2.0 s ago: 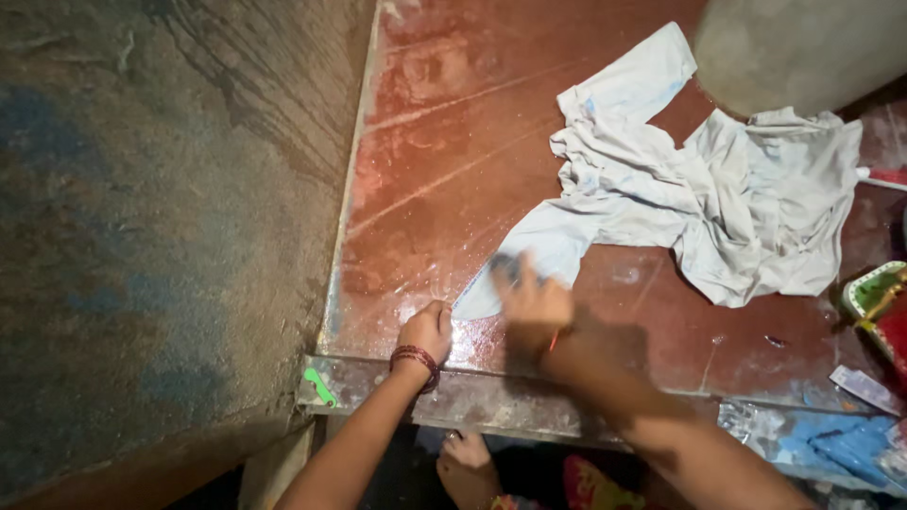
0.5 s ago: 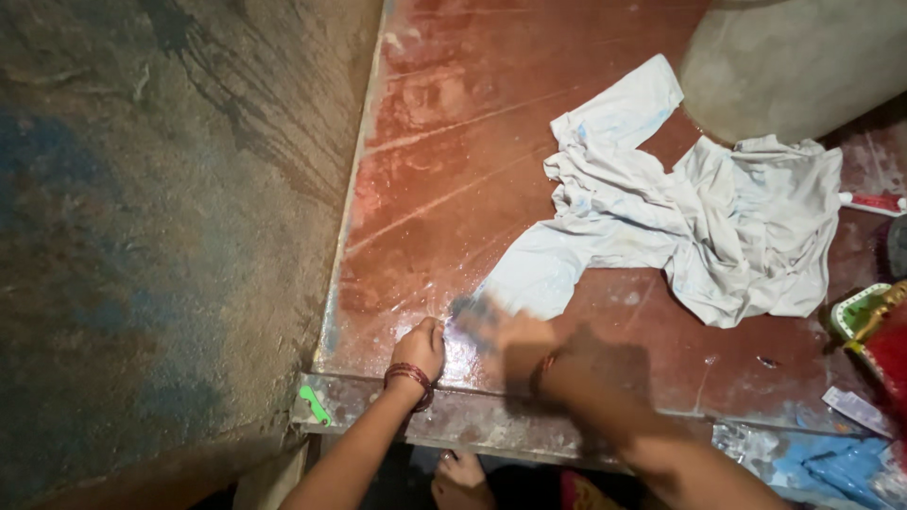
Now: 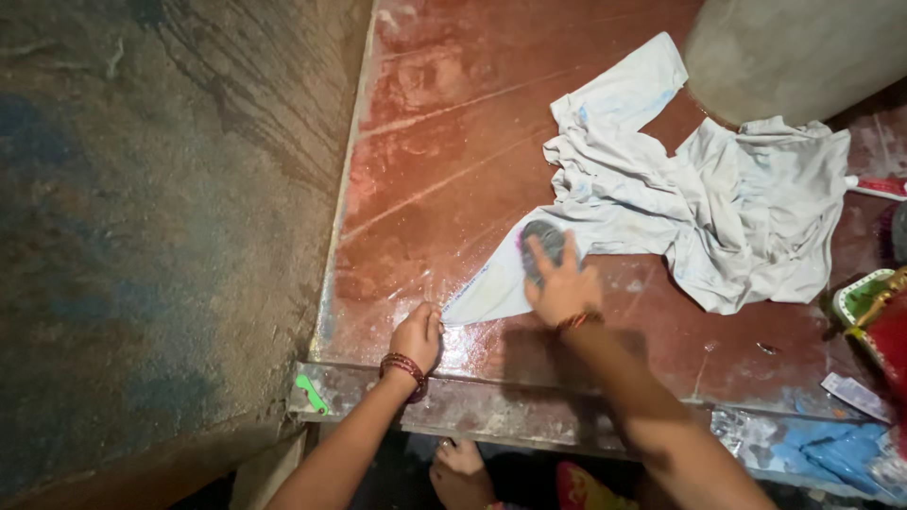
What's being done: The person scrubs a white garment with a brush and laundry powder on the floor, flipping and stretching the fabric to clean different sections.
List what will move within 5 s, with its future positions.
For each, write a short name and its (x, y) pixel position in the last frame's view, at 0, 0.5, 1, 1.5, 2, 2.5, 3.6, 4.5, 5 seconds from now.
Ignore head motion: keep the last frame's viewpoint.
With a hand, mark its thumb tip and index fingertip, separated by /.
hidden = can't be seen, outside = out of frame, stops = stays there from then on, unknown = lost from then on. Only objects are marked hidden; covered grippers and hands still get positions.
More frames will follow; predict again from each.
white long-sleeved garment: (673, 195) (673, 198) (661, 217) (654, 197) (652, 215) (643, 224) stops
grey oval scrub brush with pink bristles: (541, 246) (491, 319) (560, 263) (620, 229) (598, 241) (517, 305) (545, 244) (469, 282) (475, 285)
left hand: (435, 315)/(437, 317) (431, 324)/(441, 319) (386, 288)/(389, 293) (434, 319)/(430, 321) (409, 312)/(404, 318) (416, 318)/(408, 317) (418, 329)/(421, 310) stops
right hand: (532, 281)/(534, 239) (522, 367)/(496, 332) (543, 291)/(553, 250) (601, 262)/(611, 218) (586, 275)/(586, 237) (534, 335)/(532, 297) (538, 266)/(543, 238) (481, 300)/(466, 275) (482, 315)/(457, 285)

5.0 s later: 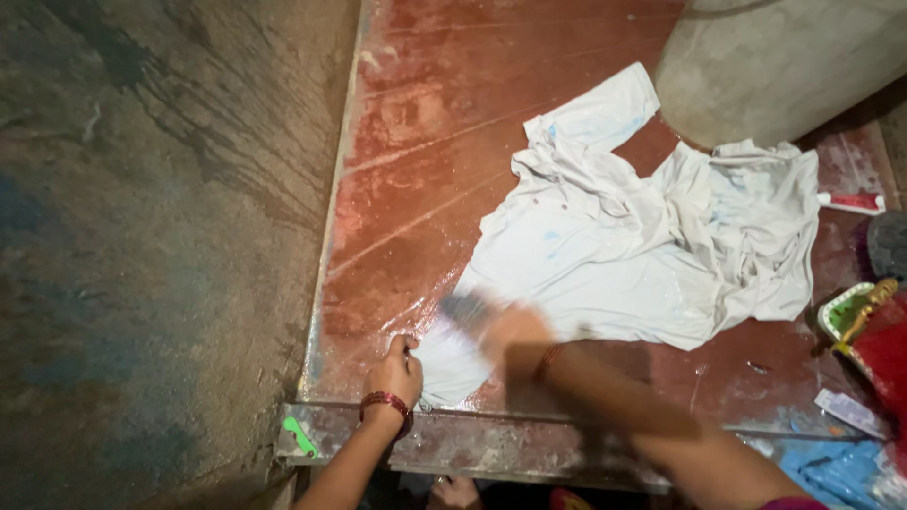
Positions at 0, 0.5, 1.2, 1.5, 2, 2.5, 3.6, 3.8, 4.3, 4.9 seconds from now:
grey oval scrub brush with pink bristles: (468, 313) (461, 362) (633, 296) (477, 375) (479, 374) (469, 364) (478, 363) (600, 297) (528, 329) (563, 260)
left hand: (411, 358)/(411, 344) (408, 357)/(408, 343) (407, 357)/(408, 343) (409, 356)/(410, 347) (406, 352)/(410, 344) (405, 351)/(406, 342) (426, 348)/(413, 354) (422, 349)/(411, 356) (426, 352)/(417, 356) (423, 358)/(416, 362)
right hand: (477, 342)/(450, 315) (495, 362)/(484, 327) (605, 323)/(619, 296) (507, 395)/(500, 357) (490, 389)/(490, 342) (511, 375)/(507, 332) (501, 379)/(499, 339) (581, 323)/(594, 282) (530, 367)/(521, 324) (559, 290)/(555, 254)

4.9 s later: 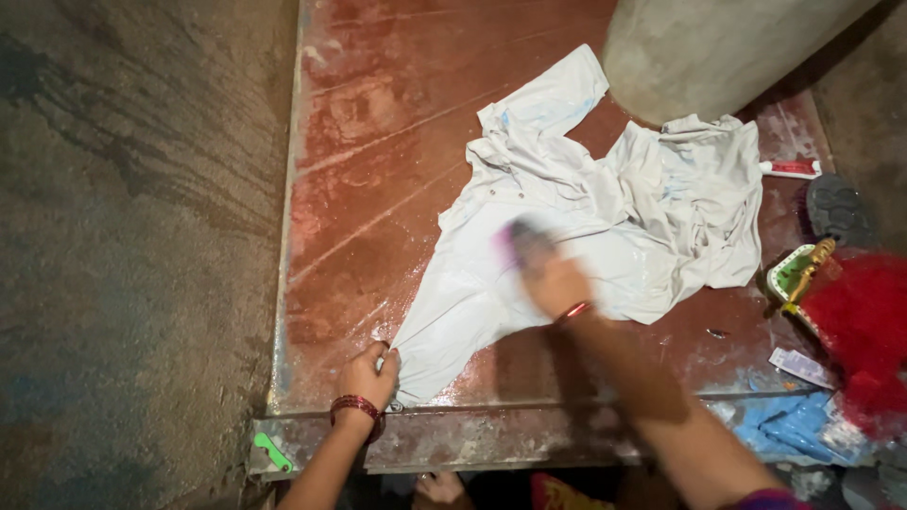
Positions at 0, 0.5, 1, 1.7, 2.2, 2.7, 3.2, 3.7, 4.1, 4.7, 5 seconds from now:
white long-sleeved garment: (584, 215) (584, 216) (585, 219) (581, 218) (573, 235) (577, 258) (592, 258) (606, 267) (583, 265) stops
grey oval scrub brush with pink bristles: (526, 246) (479, 280) (449, 316) (589, 257) (451, 288) (630, 273) (533, 227) (563, 247) (520, 258) (434, 373) (488, 234)
left hand: (393, 352)/(387, 357) (395, 352)/(389, 353) (392, 348)/(384, 355) (394, 357)/(387, 363) (340, 337)/(340, 346) (429, 362)/(411, 366) (426, 370)/(409, 351) (436, 312)/(434, 292) (434, 364)/(429, 323) (410, 360)/(403, 355) (410, 372)/(398, 371)
right hand: (523, 277)/(517, 241) (506, 285)/(501, 252) (477, 334)/(446, 292) (574, 288)/(578, 249) (462, 323)/(450, 290) (602, 287)/(628, 260) (513, 253)/(525, 220) (540, 273)/(562, 243) (510, 304)/(524, 271) (472, 338)/(468, 330) (484, 263)/(490, 235)

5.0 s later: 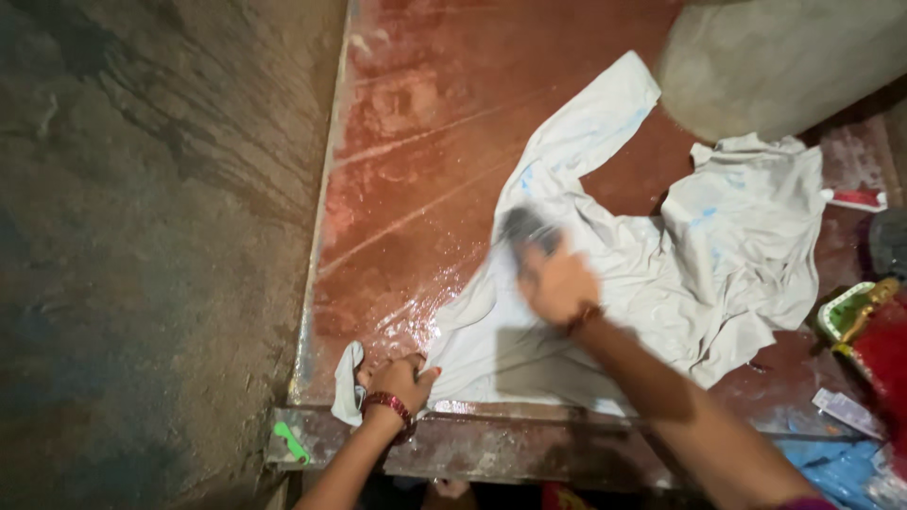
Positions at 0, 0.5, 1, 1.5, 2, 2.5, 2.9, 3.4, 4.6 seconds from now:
white long-sleeved garment: (624, 276) (621, 277) (619, 268) (624, 278) (621, 272) (623, 275) (622, 271) (619, 275) (537, 234)
grey oval scrub brush with pink bristles: (529, 238) (451, 339) (478, 311) (518, 237) (525, 227) (474, 302) (483, 291) (465, 376) (536, 192)
left hand: (436, 373)/(423, 370) (435, 376)/(421, 376) (438, 371)/(425, 373) (436, 372)/(423, 374) (435, 371)/(422, 376) (432, 370)/(423, 363) (434, 369)/(422, 368) (432, 364)/(419, 366) (386, 329)/(377, 291)
right hand: (523, 268)/(531, 239) (495, 285)/(494, 268) (502, 319)/(495, 282) (516, 268)/(513, 240) (516, 273)/(517, 255) (488, 335)/(478, 312) (492, 329)/(491, 300) (503, 387)/(489, 357) (533, 230)/(532, 194)

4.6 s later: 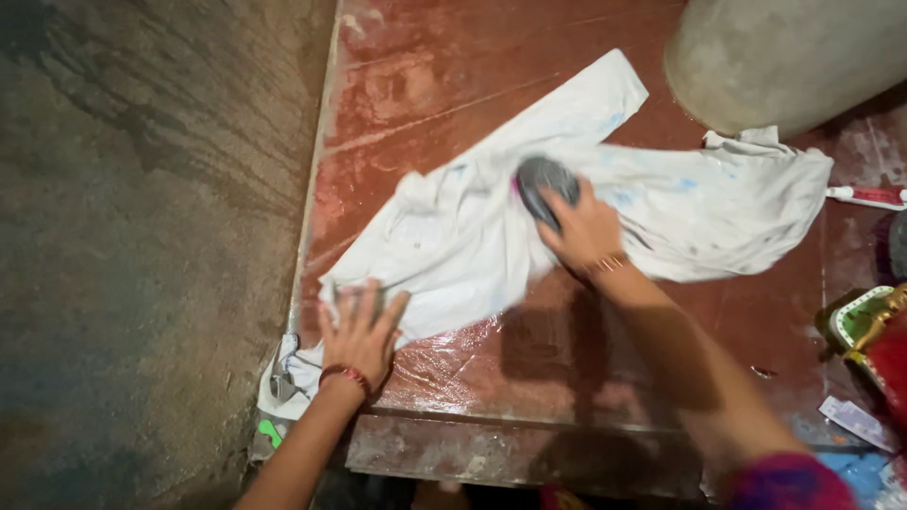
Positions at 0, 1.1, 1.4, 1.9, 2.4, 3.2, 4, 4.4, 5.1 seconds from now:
white long-sleeved garment: (546, 234) (578, 229) (580, 236) (571, 232) (574, 222) (588, 248) (545, 248) (537, 246) (532, 248)
grey oval scrub brush with pink bristles: (546, 190) (690, 264) (434, 374) (460, 351) (587, 275) (486, 342) (677, 238) (467, 336) (667, 422)
left hand: (385, 324)/(378, 285) (418, 374)/(395, 304) (402, 355)/(400, 303) (408, 354)/(397, 305) (407, 351)/(396, 302) (477, 401)/(459, 396) (370, 332)/(343, 342) (419, 348)/(407, 339) (416, 366)/(402, 357)
right hand: (541, 229)/(542, 192) (624, 288)/(639, 254) (506, 384)/(504, 342) (507, 370)/(516, 325) (579, 313)/(604, 280) (506, 374)/(502, 333) (635, 281)/(662, 237) (528, 335)/(535, 286) (669, 417)/(659, 376)

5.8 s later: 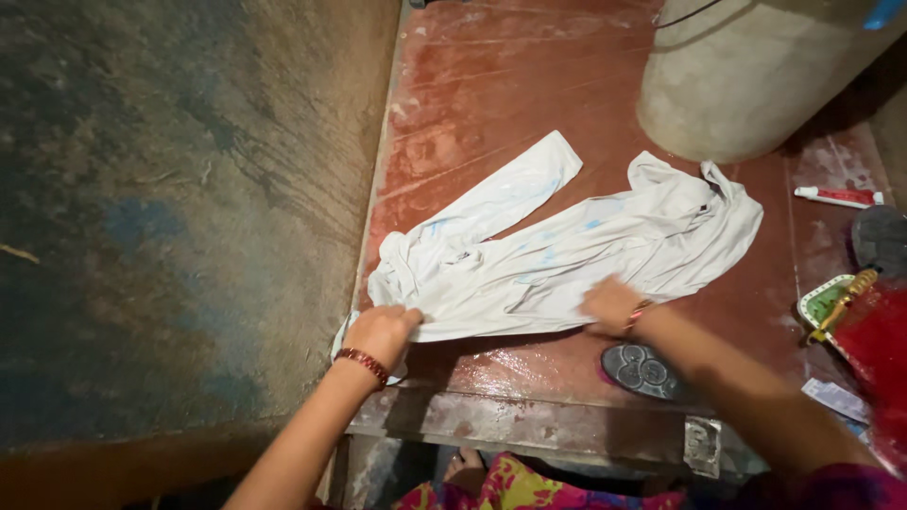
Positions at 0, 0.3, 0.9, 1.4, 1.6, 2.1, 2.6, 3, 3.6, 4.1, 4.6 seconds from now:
white long-sleeved garment: (553, 262) (546, 257) (573, 263) (565, 251) (564, 246) (562, 262) (559, 263) (564, 270) (556, 278) (545, 278) (450, 231)
left hand: (406, 329)/(413, 324) (374, 339)/(386, 328) (409, 352)/(425, 335) (392, 335)/(400, 312) (360, 326)/(359, 307) (361, 333)/(356, 317) (361, 338)/(354, 324) (357, 344)/(354, 328) (353, 342)/(353, 326) (359, 339)/(361, 318) (188, 266)/(192, 229)
right hand: (597, 331)/(592, 315) (734, 267)/(727, 254) (492, 303)/(474, 293) (706, 166)/(708, 165) (776, 156)/(775, 150) (586, 300)/(585, 289) (573, 321)/(560, 297) (576, 334)/(571, 324) (609, 321)/(606, 316) (626, 260)/(626, 255) (720, 211)/(738, 169)

